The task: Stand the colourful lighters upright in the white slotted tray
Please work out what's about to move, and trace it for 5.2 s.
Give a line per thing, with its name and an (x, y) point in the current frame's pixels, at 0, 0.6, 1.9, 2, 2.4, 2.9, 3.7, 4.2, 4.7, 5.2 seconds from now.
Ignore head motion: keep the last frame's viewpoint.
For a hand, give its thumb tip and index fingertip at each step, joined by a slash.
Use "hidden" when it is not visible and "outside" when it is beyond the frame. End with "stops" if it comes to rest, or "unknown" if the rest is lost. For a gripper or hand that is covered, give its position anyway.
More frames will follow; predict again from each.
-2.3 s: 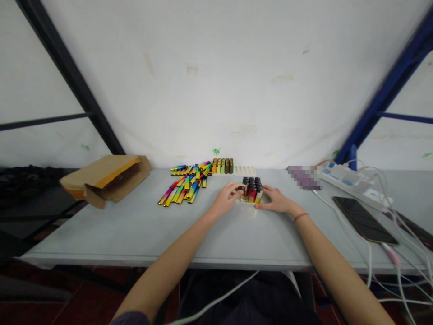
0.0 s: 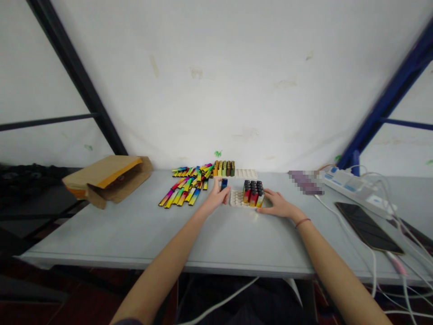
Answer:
blue and yellow lighter: (224, 186) (223, 190) (226, 192) (226, 192) (230, 185) (244, 196) (247, 198) stops
blue and yellow lighter: hidden hidden hidden hidden (195, 196) (195, 196) (202, 193) (206, 192) (219, 189) (223, 191)
left hand: (232, 186)/(226, 183) (224, 180)/(227, 187) (228, 183)/(229, 189) (228, 182)/(229, 189) (234, 184)/(233, 185) (246, 197)/(248, 195) (213, 186)/(214, 188) (209, 193)/(204, 193) (218, 177)/(222, 183) (224, 182)/(225, 187)

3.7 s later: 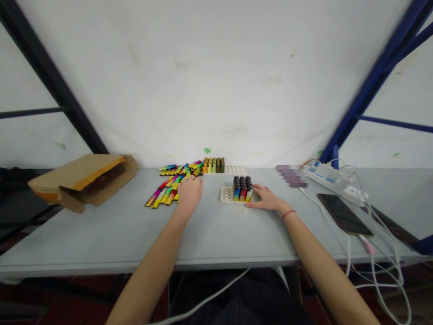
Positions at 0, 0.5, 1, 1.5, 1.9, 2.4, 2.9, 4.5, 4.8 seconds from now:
blue and yellow lighter: (191, 192) (195, 190) (208, 186) (212, 188) (213, 187) (210, 186) (230, 180) stops
left hand: (203, 183)/(204, 185) (198, 191)/(193, 191) (207, 174)/(211, 181) (213, 179)/(214, 184) (213, 180)/(216, 183) (209, 176)/(212, 179) (229, 174)/(232, 174) (175, 187)/(170, 187) unknown

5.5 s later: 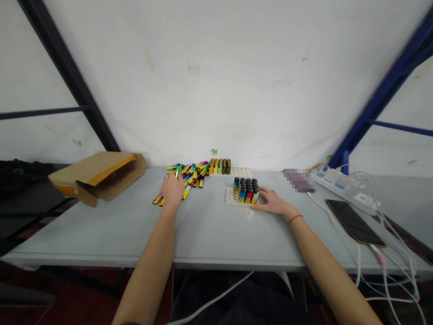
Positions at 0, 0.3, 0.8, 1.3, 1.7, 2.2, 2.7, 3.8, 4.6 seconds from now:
green and yellow lighter: (178, 172) (213, 167) (221, 187) (220, 188) (222, 188) (219, 180) (233, 186) stops
left hand: (181, 177)/(180, 177) (216, 172)/(213, 167) (223, 174)/(225, 181) (223, 180)/(224, 183) (223, 181)/(224, 184) (226, 177)/(222, 179) (235, 187)/(238, 184) (194, 192)/(192, 194) (225, 176)/(219, 181)

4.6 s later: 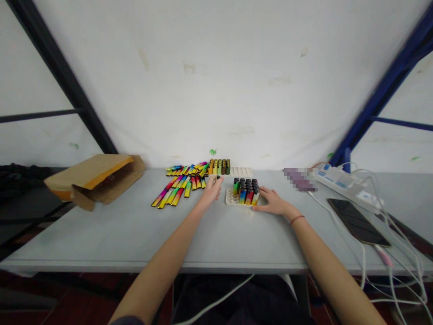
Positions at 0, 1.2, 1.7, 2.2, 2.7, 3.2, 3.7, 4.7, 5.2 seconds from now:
gold and yellow lighter: (215, 181) (215, 190) (219, 182) (231, 188) (235, 189) stops
green and yellow lighter: (177, 197) (177, 197) (177, 197) (177, 197) (177, 197) (188, 189) (198, 181) (216, 189) (217, 190)
left hand: (224, 177)/(219, 182) (216, 182)/(217, 188) (225, 181)/(222, 183) (235, 190)/(235, 186) (234, 190)/(237, 183) (193, 191)/(189, 193) (203, 180)/(203, 185) (214, 177)/(217, 190) (214, 179)/(218, 192)

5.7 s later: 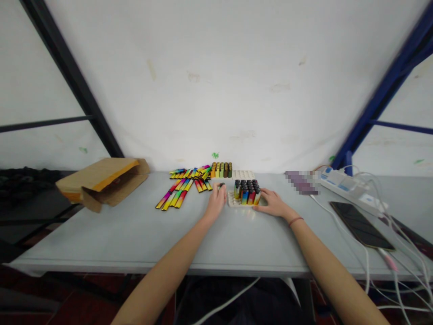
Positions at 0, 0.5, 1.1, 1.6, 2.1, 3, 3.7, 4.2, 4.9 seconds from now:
green and yellow lighter: (228, 193) (236, 193) (238, 194) (238, 194) (238, 194) (238, 194) (238, 194) hidden hidden
red and yellow lighter: (181, 199) (181, 199) (181, 199) (190, 195) (203, 184) (214, 189) (217, 186) (237, 187) (238, 191)

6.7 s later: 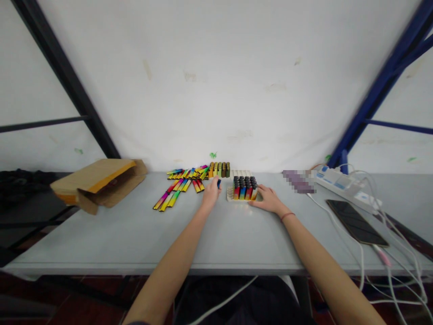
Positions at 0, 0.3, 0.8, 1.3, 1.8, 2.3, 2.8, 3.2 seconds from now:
blue and yellow lighter: (219, 183) (213, 185) (213, 185) (216, 185) (226, 181) (229, 183) stops
red and yellow lighter: (201, 185) (201, 185) (201, 185) (201, 185) (201, 185) (201, 185) (200, 183) (213, 188)
left hand: (217, 176)/(219, 185) (211, 179)/(215, 187) (210, 180)/(214, 188) (215, 176)/(217, 181) (227, 181)/(229, 177) (229, 183)/(230, 175) (208, 187)/(207, 185) (213, 191)/(211, 193)

